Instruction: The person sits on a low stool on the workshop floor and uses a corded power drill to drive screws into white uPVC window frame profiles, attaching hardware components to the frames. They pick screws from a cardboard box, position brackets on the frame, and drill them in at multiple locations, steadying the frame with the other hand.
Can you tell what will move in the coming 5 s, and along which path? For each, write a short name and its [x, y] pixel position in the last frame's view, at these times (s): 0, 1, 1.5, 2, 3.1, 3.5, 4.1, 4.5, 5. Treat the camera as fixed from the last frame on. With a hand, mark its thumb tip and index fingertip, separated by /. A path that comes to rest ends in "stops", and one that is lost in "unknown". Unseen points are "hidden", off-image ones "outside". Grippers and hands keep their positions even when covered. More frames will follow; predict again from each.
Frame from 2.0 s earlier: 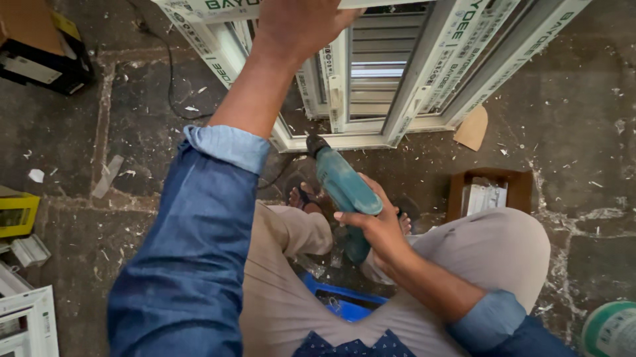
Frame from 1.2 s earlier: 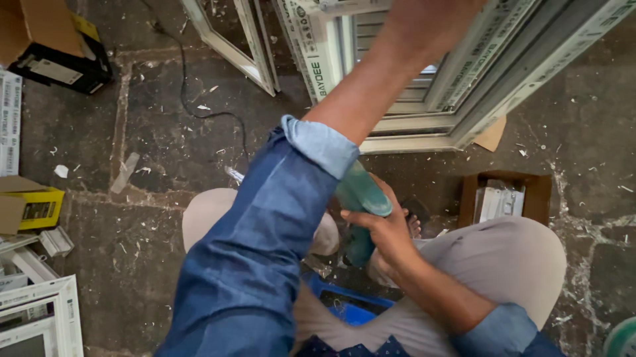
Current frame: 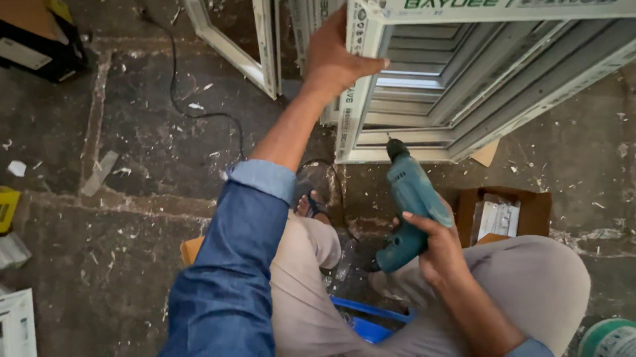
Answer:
teal corded power drill: [413, 196] [406, 201] [405, 202] [396, 204] [402, 207] [360, 197] [325, 205] [320, 215] [342, 224]
small white uPVC window frame: [437, 75] [412, 81] [398, 85] [364, 89] [347, 111] stops
left hand: [383, 63]/[365, 12] [331, 35]/[302, 10] [320, 32]/[292, 24] [287, 29]/[258, 26] [355, 68]/[333, 71] [355, 87]/[341, 72] [325, 140]/[324, 148] [306, 142]/[298, 134] [203, 198]/[190, 203]
right hand: [407, 218]/[420, 188] [400, 224]/[416, 193] [396, 224]/[413, 192] [390, 232]/[407, 197] [392, 235]/[412, 200] [339, 228]/[376, 199] [315, 239]/[338, 204] [312, 245]/[332, 210] [330, 238]/[350, 218]

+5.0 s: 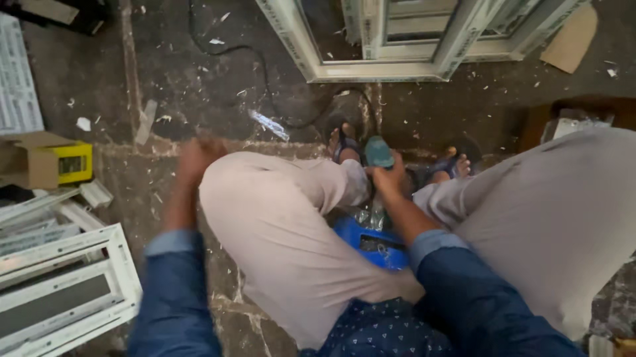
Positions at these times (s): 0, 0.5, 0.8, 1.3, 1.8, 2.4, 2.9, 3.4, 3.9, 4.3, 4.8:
teal corded power drill: [378, 154] [383, 160] [385, 160] [385, 156] [402, 94] [487, 41] [436, 56] [435, 66] [439, 67] stops
left hand: [230, 135]/[221, 141] [275, 197]/[269, 205] [287, 212]/[282, 219] [279, 188]/[274, 194] [202, 129]/[192, 131] outside outside outside outside outside outside
right hand: [364, 169]/[387, 148] [373, 180]/[393, 155] [377, 181]/[397, 155] [376, 178]/[395, 154] [389, 114]/[410, 83] [502, 81]/[480, 50] [461, 115]/[460, 32] [460, 122]/[452, 43] [472, 109]/[439, 66] [470, 113]/[443, 61] [469, 112]/[439, 65]

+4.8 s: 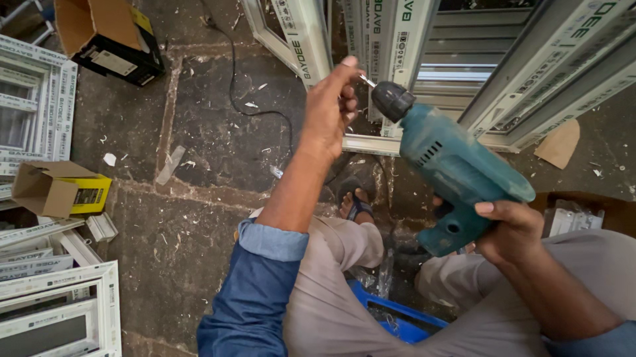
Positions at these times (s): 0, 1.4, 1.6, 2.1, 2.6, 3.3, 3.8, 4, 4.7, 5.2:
small metal screw: [359, 74] [366, 75] [364, 75] [359, 77] [364, 73] [372, 72] [359, 74] [367, 74] [360, 82] [360, 82]
left hand: [348, 67]/[361, 77] [356, 76]/[370, 79] [363, 79]/[372, 81] [328, 60]/[343, 84] [355, 65]/[364, 74] [359, 64]/[370, 80] [342, 62]/[354, 78] [354, 67]/[370, 77] [355, 64]/[362, 79] [353, 67]/[360, 78]
right hand: [484, 205]/[455, 161] [477, 191]/[466, 154] [476, 195]/[472, 153] [473, 205]/[475, 154] [459, 209]/[482, 156] [456, 211]/[491, 159] [459, 212]/[489, 160] [463, 212]/[490, 160] [466, 212]/[488, 157] [469, 212]/[489, 161]

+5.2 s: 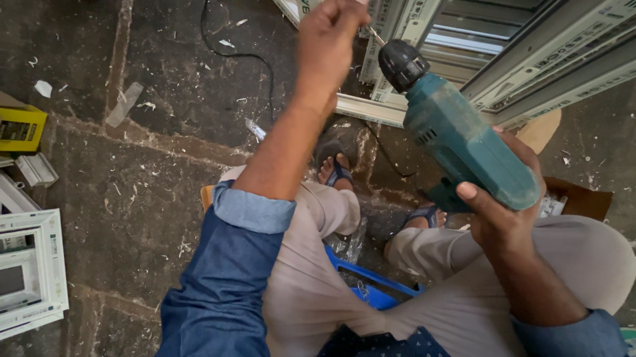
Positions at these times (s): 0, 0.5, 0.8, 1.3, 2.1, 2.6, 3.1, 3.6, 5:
teal corded power drill: [463, 141] [471, 132] [463, 130] [442, 139] [444, 134] [451, 132] [456, 133] [451, 136] [419, 129]
small metal screw: [368, 27] [380, 15] [387, 8] outside [372, 16] [367, 25] [380, 16] [359, 23] [372, 3]
left hand: [363, 5]/[368, 21] [396, 19]/[399, 32] [392, 18]/[394, 33] [385, 7]/[394, 13] [379, 7]/[386, 8] [362, 10]/[362, 25] outside/[339, 36] [346, 9]/[352, 36] [418, 66]/[406, 90]
right hand: [467, 190]/[495, 137] [487, 180]/[502, 128] [479, 181]/[486, 125] [482, 197]/[462, 120] [487, 167]/[465, 120] [476, 168]/[448, 133] [459, 185]/[486, 121] [452, 186]/[481, 123] [401, 192]/[418, 151]

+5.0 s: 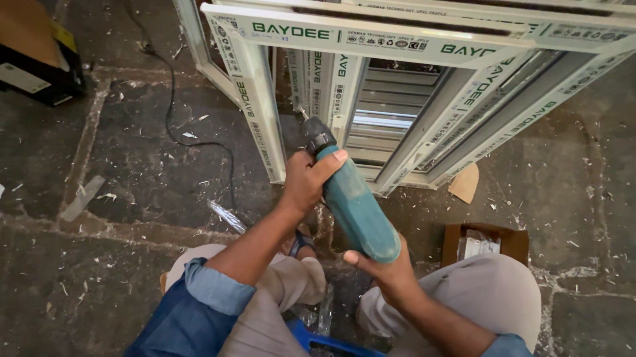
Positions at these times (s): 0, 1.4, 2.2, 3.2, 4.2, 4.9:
teal corded power drill: [352, 200] [357, 204] [372, 206] [377, 211] [369, 215] [368, 215]
small metal screw: [300, 109] [313, 119] hidden [304, 115] hidden hidden
left hand: [339, 154]/[336, 170] [348, 158]/[333, 182] [349, 159]/[338, 187] [299, 114]/[297, 98] [209, 43]/[210, 40] [205, 44]/[210, 40]
right hand: [346, 257]/[357, 218] [350, 262]/[367, 202] [365, 249]/[384, 192] [382, 261]/[398, 194] [376, 253]/[383, 198] [372, 245]/[380, 197]

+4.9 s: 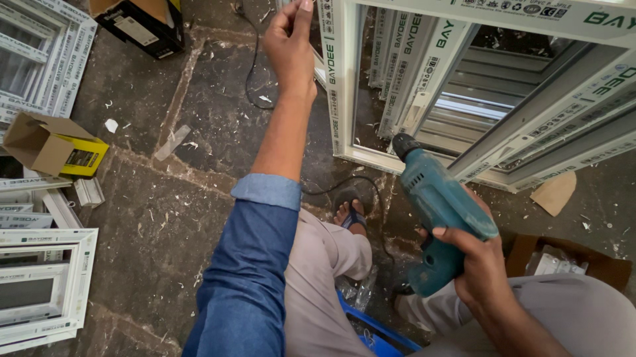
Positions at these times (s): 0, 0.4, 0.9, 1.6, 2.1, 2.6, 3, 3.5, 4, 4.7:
left hand: [305, 4]/[310, 0] [307, 7]/[312, 7] [324, 7]/[316, 2] outside/[320, 10] [348, 10]/[342, 12] [366, 29]/[359, 37] [348, 6]/[325, 12] outside/[310, 9] outside/[310, 12] outside/[315, 15]

